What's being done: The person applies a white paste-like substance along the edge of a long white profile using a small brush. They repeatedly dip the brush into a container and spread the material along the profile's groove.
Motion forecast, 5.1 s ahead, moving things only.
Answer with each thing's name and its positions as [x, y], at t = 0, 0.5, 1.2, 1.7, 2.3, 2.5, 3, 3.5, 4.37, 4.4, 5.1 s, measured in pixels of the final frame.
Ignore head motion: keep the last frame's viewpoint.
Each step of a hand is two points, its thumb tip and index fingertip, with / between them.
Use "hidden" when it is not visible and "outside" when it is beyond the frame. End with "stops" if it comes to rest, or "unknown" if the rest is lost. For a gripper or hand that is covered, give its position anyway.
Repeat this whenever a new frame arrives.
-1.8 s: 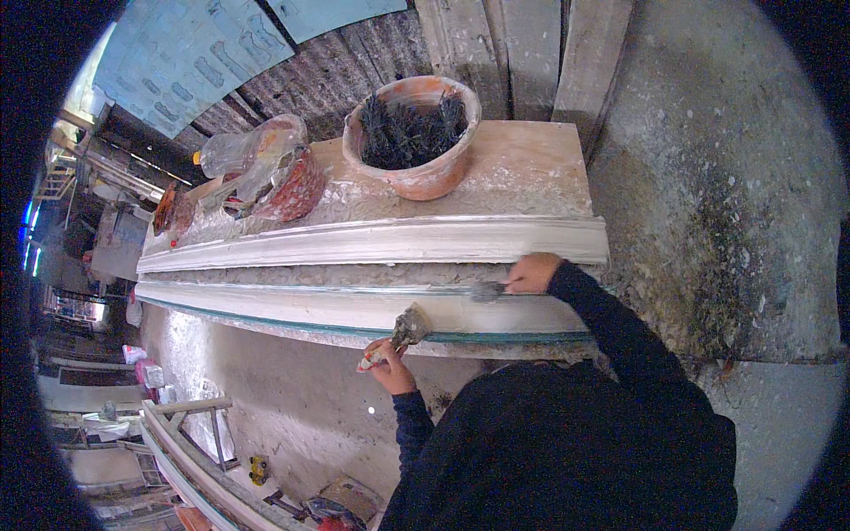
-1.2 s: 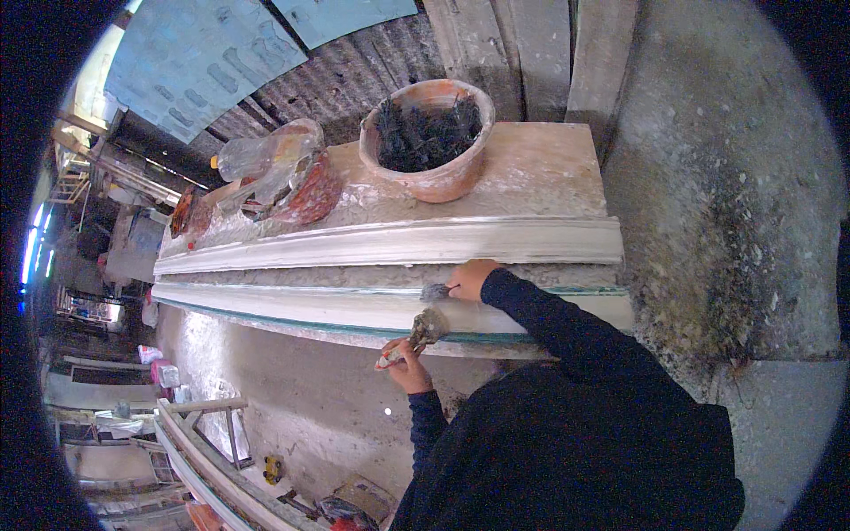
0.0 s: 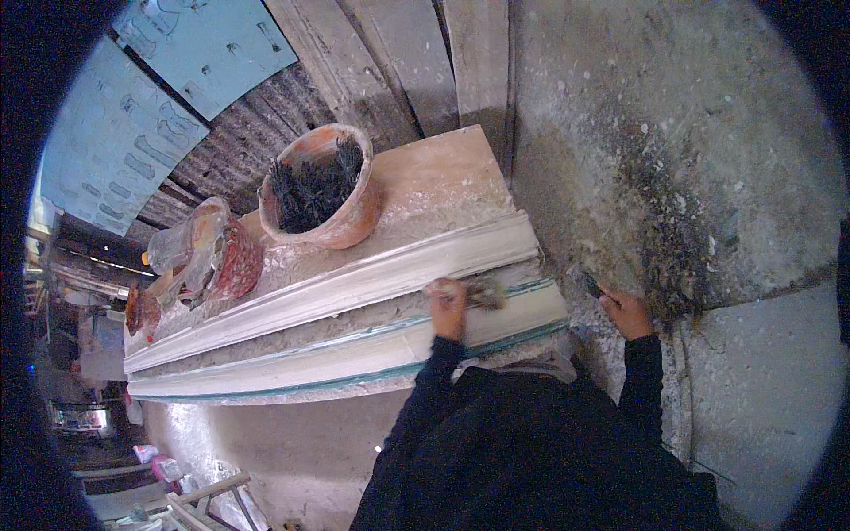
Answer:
plaster-crusted paintbrush: [473, 295] [304, 392] [356, 382] [357, 380] [359, 383] [359, 381] [359, 382] [355, 381] [297, 390] stops
small metal scraper: [595, 287] [542, 287] [517, 286] [475, 299] [482, 300] [443, 310] [394, 322] [366, 328] [338, 339] [332, 341] [316, 342]
left hand: [462, 284]/[457, 283] [297, 396]/[297, 401] [351, 391]/[350, 393] [354, 389]/[352, 392] [356, 390]/[354, 395] [357, 389]/[354, 393] [356, 390]/[353, 394] [352, 387]/[347, 389] [294, 398]/[291, 399] stops
right hand: [600, 300]/[601, 287] [563, 295]/[553, 280] [543, 283]/[522, 284] [505, 296]/[482, 296] [504, 296]/[484, 297] [472, 305]/[452, 307] [417, 319]/[401, 321] [385, 328]/[371, 326] [362, 341]/[348, 338] [355, 343]/[341, 339] [334, 340]/[323, 341]

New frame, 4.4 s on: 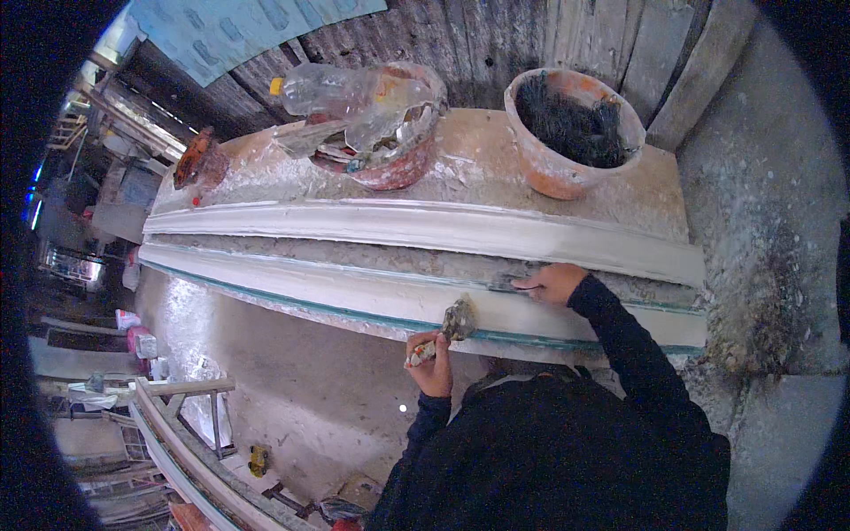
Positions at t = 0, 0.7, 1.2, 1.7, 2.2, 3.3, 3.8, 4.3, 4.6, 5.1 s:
plaster-crusted paintbrush: [450, 328] [448, 325] [447, 326] [523, 296] [396, 277] [351, 317] [333, 312] [332, 305] [446, 270] [275, 261]
small metal scraper: [506, 284] [491, 279] [434, 277] [608, 275] [616, 283] [484, 279] [402, 270] [361, 257] [512, 246] [527, 272]
left hand: [441, 336]/[435, 336] [437, 332]/[430, 331] [436, 330]/[429, 330] [514, 294]/[507, 292] [397, 266]/[392, 267] [335, 320]/[331, 322] [320, 317]/[316, 319] [321, 306]/[317, 307] [435, 265]/[430, 266] [277, 253]/[272, 253]
right hand: [537, 296]/[517, 285] [518, 285]/[497, 280] [460, 282]/[441, 276] [627, 293]/[618, 278] [633, 303]/[625, 286] [510, 289]/[490, 280] [428, 275]/[409, 271] [374, 266]/[363, 257] [519, 272]/[518, 250] [541, 297]/[535, 273]

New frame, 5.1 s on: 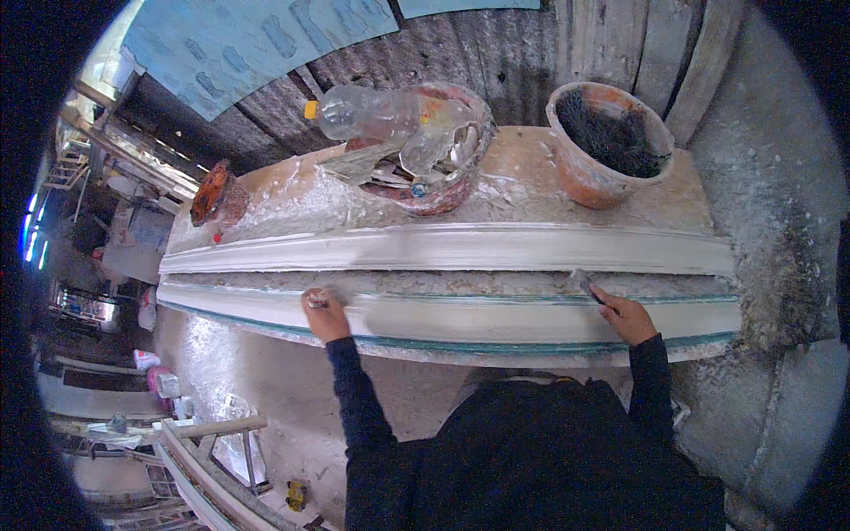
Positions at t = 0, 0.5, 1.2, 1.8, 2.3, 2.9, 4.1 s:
plaster-crusted paintbrush: [323, 299] [359, 337] [357, 343] [325, 330] [303, 331] [296, 334] [293, 342]
small metal scraper: [586, 285] [533, 298] [398, 295] [421, 291] [342, 290] [318, 292] [290, 288]
left hand: [325, 291]/[318, 291] [341, 346]/[336, 349] [345, 348]/[341, 352] [315, 336]/[310, 338] [293, 337]/[290, 341] [286, 338]/[284, 341] [286, 345]/[284, 347]
right hand: [601, 307]/[593, 285] [552, 306]/[540, 296] [415, 298]/[408, 295] [433, 295]/[427, 288] [354, 293]/[350, 289] [328, 296]/[325, 291] [298, 288]/[297, 285]

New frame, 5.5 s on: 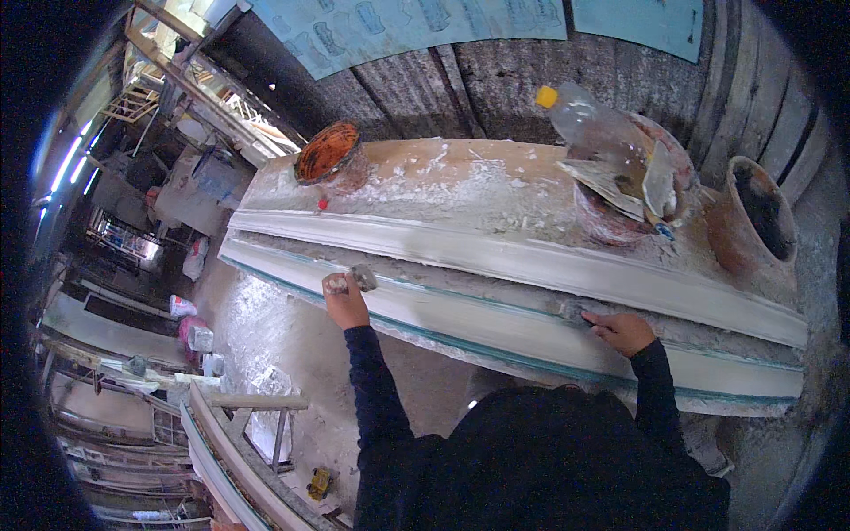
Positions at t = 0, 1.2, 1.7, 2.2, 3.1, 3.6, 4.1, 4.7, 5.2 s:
plaster-crusted paintbrush: [353, 280] [317, 295] stops
small metal scraper: [575, 315] [439, 292] [390, 284] [421, 288] [416, 286] [414, 286] [359, 271] [341, 266] [332, 260]
left hand: [347, 274]/[343, 277] [306, 297]/[303, 297] stops
right hand: [596, 330]/[586, 314] [451, 300]/[448, 289] [402, 291]/[401, 285] [430, 294]/[429, 284] [425, 291]/[424, 283] [425, 293]/[420, 285] [369, 275]/[365, 271] [348, 270]/[348, 267] [340, 264]/[340, 261]

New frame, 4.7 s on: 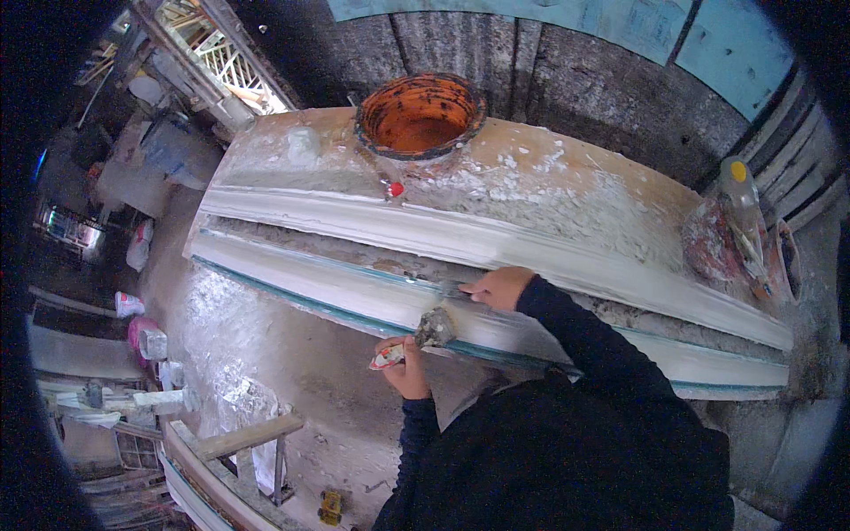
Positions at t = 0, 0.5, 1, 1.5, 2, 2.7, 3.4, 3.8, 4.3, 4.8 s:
plaster-crusted paintbrush: [425, 336] [425, 336] [556, 302] [349, 269] [372, 300] [305, 303] stops
small metal scraper: [456, 289] [426, 277] [615, 291] [623, 296] [554, 314] [404, 278] [381, 271] [413, 281] [405, 280] [397, 279]
left hand: [408, 339]/[402, 342] [409, 341]/[403, 345] [550, 297]/[542, 296] [359, 260]/[349, 262] [358, 305]/[352, 306] [294, 309]/[291, 310] [293, 306]/[289, 306] [294, 307]/[291, 308] [291, 308]/[288, 311] [292, 303]/[286, 304]
right hand: [474, 298]/[462, 291] [446, 286]/[437, 279] [621, 315]/[618, 299] [632, 323]/[631, 300] [574, 325]/[562, 312] [423, 289]/[414, 278] [396, 279]/[391, 271] [432, 288]/[423, 279] [420, 286]/[411, 278] [412, 287]/[404, 279]

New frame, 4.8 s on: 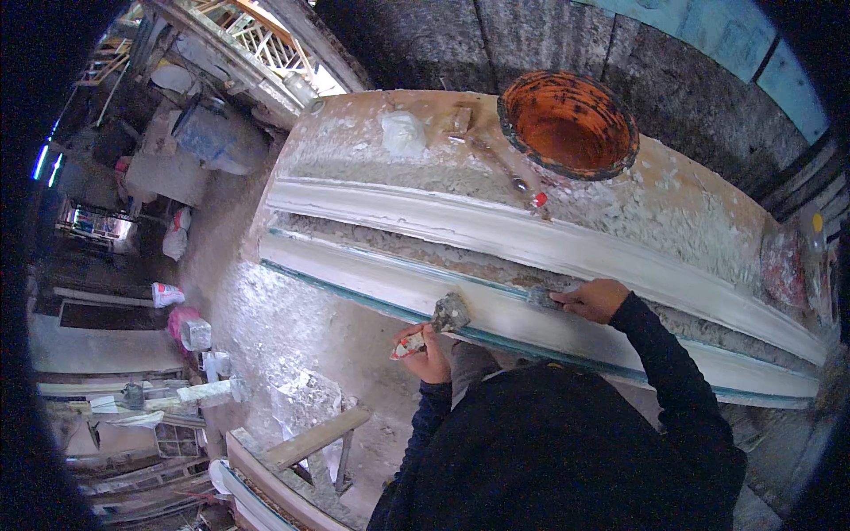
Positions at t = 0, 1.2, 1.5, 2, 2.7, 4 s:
plaster-crusted paintbrush: [440, 323] [400, 320] [364, 289] [355, 274] [339, 285] [347, 298]
small metal scraper: [545, 297] [495, 290] [478, 279] [468, 274] [447, 273] [448, 271]
left hand: [427, 326]/[418, 327] [389, 323]/[384, 324] [349, 292]/[345, 293] [341, 274]/[339, 273] [326, 289]/[322, 290] [333, 305]/[330, 305]
right hand: [563, 308]/[550, 297] [513, 299]/[500, 288] [502, 288]/[493, 277] [493, 291]/[484, 277] [468, 281]/[458, 272] [464, 277]/[455, 268]

